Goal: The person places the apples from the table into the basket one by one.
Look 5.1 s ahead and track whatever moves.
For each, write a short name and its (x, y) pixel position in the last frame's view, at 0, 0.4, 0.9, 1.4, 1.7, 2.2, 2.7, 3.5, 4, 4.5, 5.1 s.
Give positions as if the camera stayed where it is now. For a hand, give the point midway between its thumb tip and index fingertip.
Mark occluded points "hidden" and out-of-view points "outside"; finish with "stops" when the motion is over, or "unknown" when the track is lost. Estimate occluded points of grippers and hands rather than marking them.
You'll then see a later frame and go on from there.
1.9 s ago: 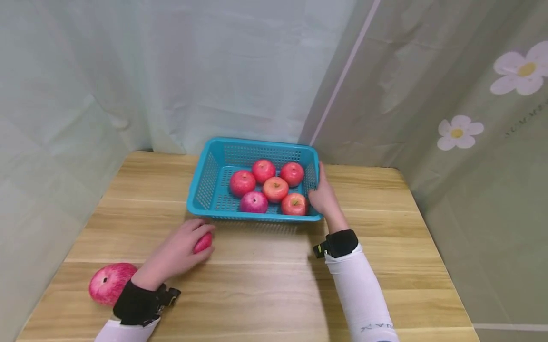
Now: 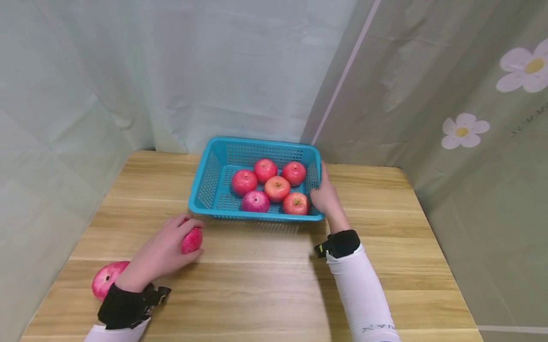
dark pink apple: (188, 238) (192, 242) (209, 216) (220, 195) (226, 194) (228, 196) (229, 197) (228, 198) (229, 198) (229, 199) (225, 200)
left hand: (193, 240) (199, 244) (213, 216) (222, 195) (227, 194) (228, 198) (228, 203) (230, 203) (231, 200) (231, 197) (228, 190)

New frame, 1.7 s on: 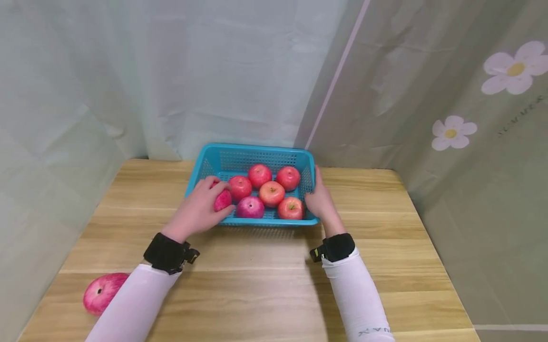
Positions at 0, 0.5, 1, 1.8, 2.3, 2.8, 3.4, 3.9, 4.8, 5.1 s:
left hand: (221, 200) (223, 204) (222, 209) (225, 209) (226, 206) (226, 203) (222, 196) (218, 198) (152, 231) (122, 259)

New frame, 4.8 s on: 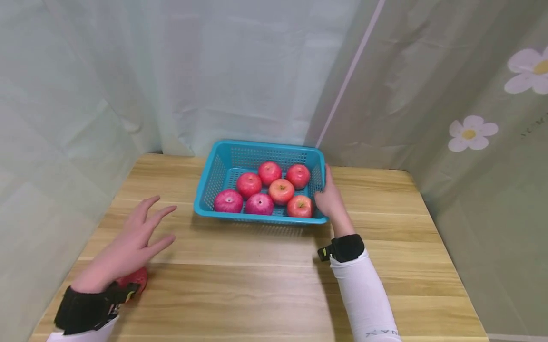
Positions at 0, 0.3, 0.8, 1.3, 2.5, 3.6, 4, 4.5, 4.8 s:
streaked dark pink apple: (130, 280) (130, 280) (129, 277) (130, 276) (130, 272) (205, 184) (218, 174) (228, 167) (232, 165)
left hand: (164, 224) (136, 250) (140, 271) (142, 275) (138, 272) (206, 191) (216, 182) (225, 174) (227, 171)

